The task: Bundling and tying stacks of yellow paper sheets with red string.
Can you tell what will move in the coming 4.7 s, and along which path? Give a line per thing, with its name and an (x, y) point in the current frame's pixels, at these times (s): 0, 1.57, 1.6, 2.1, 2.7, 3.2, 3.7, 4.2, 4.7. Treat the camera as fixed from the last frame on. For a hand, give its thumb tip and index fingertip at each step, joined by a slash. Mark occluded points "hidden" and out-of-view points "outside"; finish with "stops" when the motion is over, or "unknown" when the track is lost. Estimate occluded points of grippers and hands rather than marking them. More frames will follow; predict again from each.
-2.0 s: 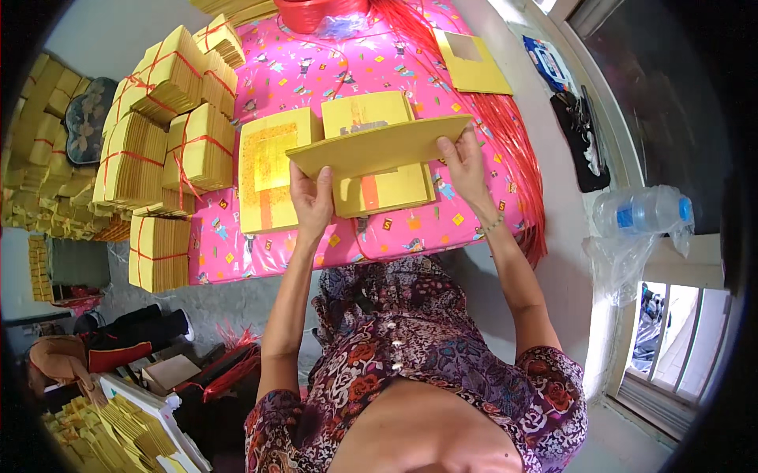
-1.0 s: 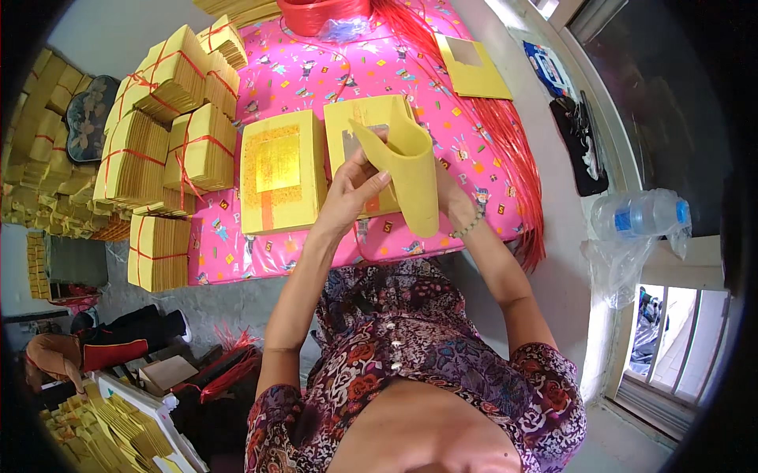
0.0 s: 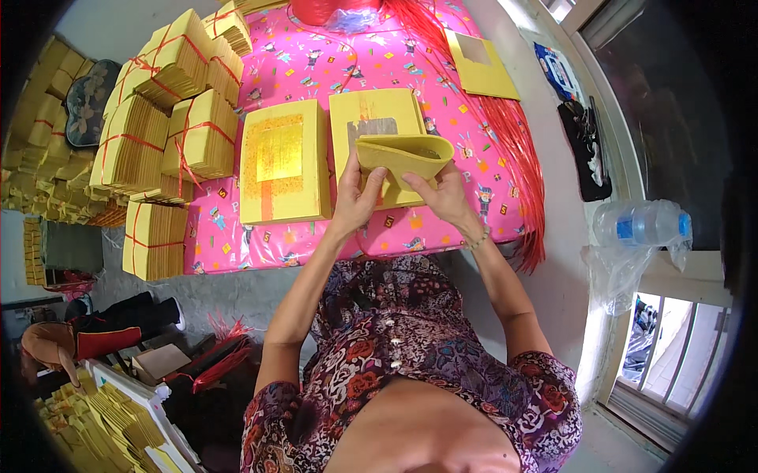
bunch of yellow paper sheets: (403, 160) (401, 126) (401, 126) (399, 135) (394, 148) (392, 121) (402, 126) stops
left hand: (383, 169)/(378, 147) (393, 115)/(395, 107) (394, 115)/(397, 108) (388, 146)/(380, 120) (392, 155)/(371, 117) (382, 122)/(378, 103) (389, 117)/(394, 112) (396, 116)/(396, 114) (395, 116)/(398, 115)
right hand: (405, 178)/(411, 147) (409, 116)/(407, 106) (409, 115)/(406, 107) (410, 146)/(423, 105) (411, 133)/(394, 110) (421, 115)/(434, 87) (416, 121)/(409, 115) stops

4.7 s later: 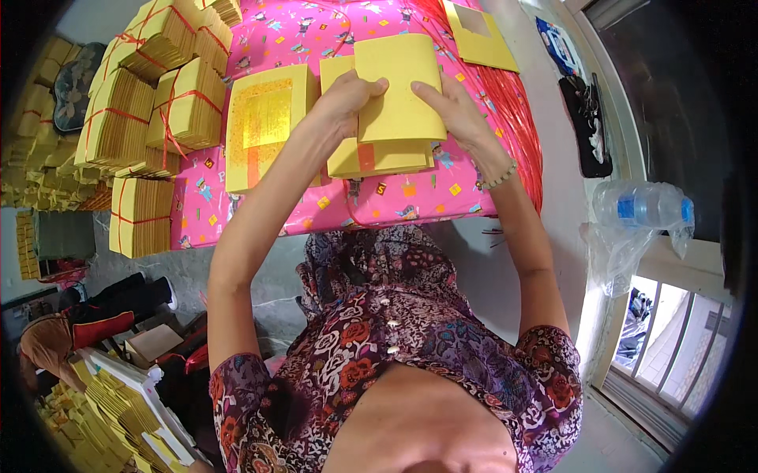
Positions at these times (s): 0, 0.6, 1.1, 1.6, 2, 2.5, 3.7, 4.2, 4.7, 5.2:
bunch of yellow paper sheets: (399, 88) (406, 101) (404, 108) (391, 120) (388, 136) (379, 146) (377, 134) (377, 131) (361, 120) (393, 141)
left hand: (391, 81)/(394, 81) (385, 116)/(370, 81) (382, 119)/(346, 82) (377, 119)/(369, 94) (370, 132)/(365, 104) (361, 141)/(354, 110) (363, 126)/(360, 105) (360, 123)/(353, 97) (349, 118)/(340, 94) (376, 132)/(368, 108)
right hand: (413, 84)/(406, 78) (426, 124)/(426, 91) (423, 129)/(423, 93) (415, 119)/(409, 112) (417, 106)/(413, 110) (410, 127)/(400, 124) (406, 128)/(397, 147) (398, 146)/(395, 161) (400, 160)/(399, 172) (425, 152)/(417, 155)

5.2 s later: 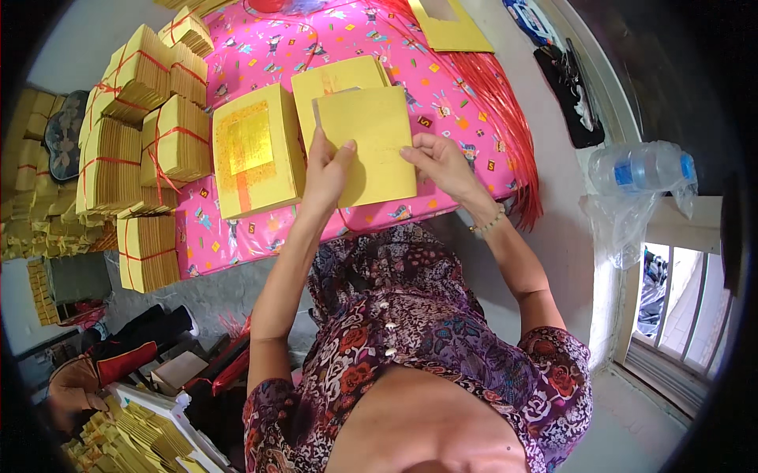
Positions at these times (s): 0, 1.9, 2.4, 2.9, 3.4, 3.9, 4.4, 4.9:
bunch of yellow paper sheets: (368, 144) (439, 113) stops
bunch of yellow paper sheets: hidden (342, 118) (343, 117) (338, 104) (358, 116) (366, 127) (373, 126) (376, 124)
left hand: (352, 138)/(341, 116) (338, 174)/(328, 170) (337, 174)/(328, 169) (334, 151)/(340, 136) (331, 157)/(332, 138) (354, 148)/(330, 117) (360, 144)/(352, 122) (363, 136)/(352, 115)
right hand: (404, 149)/(398, 154) (392, 159)/(396, 155) (390, 158)/(395, 154) (381, 140)/(378, 121) (370, 162)/(374, 84) (370, 159)/(366, 117) (374, 147)/(380, 110) (379, 140)/(377, 117)

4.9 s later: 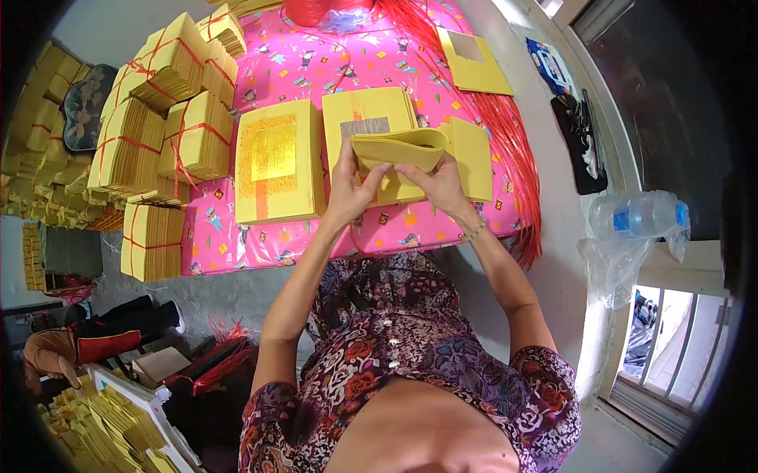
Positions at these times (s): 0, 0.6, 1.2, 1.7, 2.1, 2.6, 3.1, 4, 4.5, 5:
left hand: (385, 163)/(378, 142) (385, 171)/(381, 154) (390, 168)/(377, 138) (395, 150)/(382, 116) (399, 145)/(395, 125) (398, 143)/(387, 125) (400, 142)/(386, 121) (389, 157)/(374, 121) (392, 165)/(377, 133) (392, 165)/(376, 129)
right hand: (400, 169)/(401, 146) (402, 174)/(407, 142) (406, 159)/(394, 135) (418, 144)/(422, 120) (416, 134)/(412, 127) (416, 134)/(413, 126) (418, 134)/(416, 121) (413, 153)/(418, 127) (410, 155)/(413, 128) (420, 141)/(416, 124)

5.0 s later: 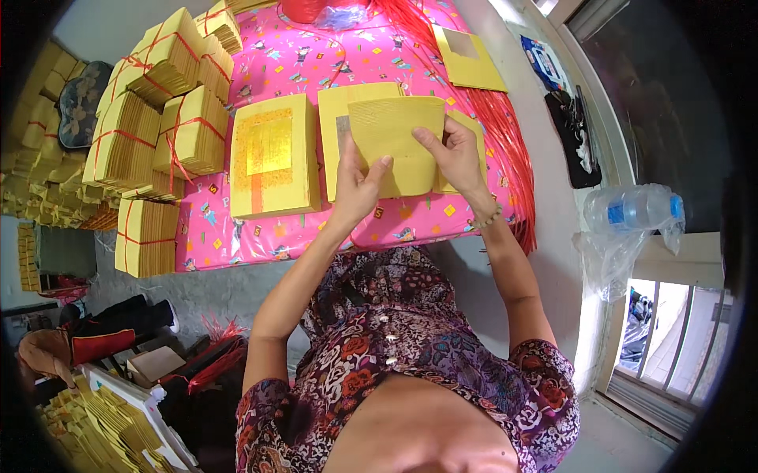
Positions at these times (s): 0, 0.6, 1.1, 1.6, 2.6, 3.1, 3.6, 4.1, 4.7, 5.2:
bunch of yellow paper sheets: (397, 143) (391, 169) (382, 166) (381, 148) (378, 147) (449, 135) (458, 153) (455, 155) stops
left hand: (388, 158)/(372, 122) (385, 175)/(376, 141) (375, 173)/(370, 141) (374, 150)/(372, 131) (374, 150)/(364, 123) (398, 157)/(391, 135) (354, 163)/(354, 151) (357, 170)/(358, 158) stops
right hand: (415, 134)/(412, 118) (425, 124)/(419, 126) (407, 148)/(402, 158) (402, 153)/(403, 172) (413, 162)/(406, 174) (481, 138)/(468, 131) (477, 152)/(472, 155) (476, 153)/(476, 157) (470, 154)/(481, 155) (470, 155)/(484, 148)

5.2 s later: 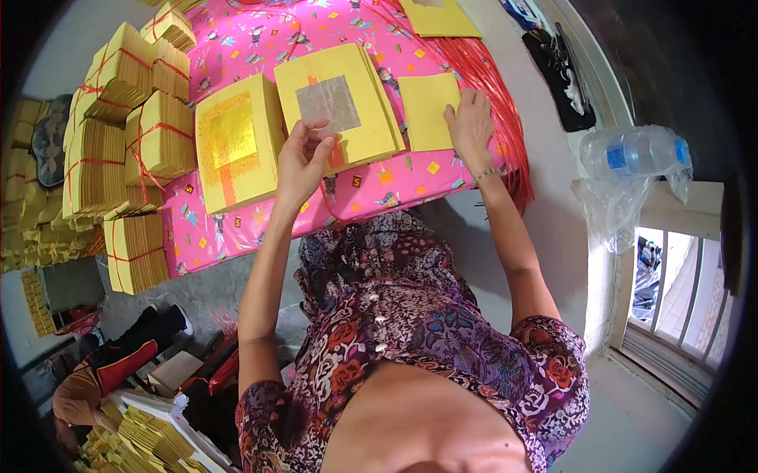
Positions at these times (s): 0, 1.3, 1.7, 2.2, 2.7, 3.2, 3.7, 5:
bunch of yellow paper sheets: (329, 106) (322, 108) (323, 109) (322, 108) (320, 100) (336, 111) (342, 106) (358, 114)
left hand: (330, 140)/(327, 125) (323, 166)/(312, 164) (323, 164)/(313, 164) (323, 164)/(313, 163) (343, 155)/(340, 137) (299, 148)/(298, 141) (327, 135)/(325, 119) (343, 132)/(332, 108)
right hand: (449, 107)/(463, 98) (381, 143)/(382, 139) (380, 142)/(383, 140) (380, 142)/(382, 140) (375, 130)/(373, 122) (363, 126)/(387, 45) (353, 150)/(349, 93) (358, 135)/(361, 109)

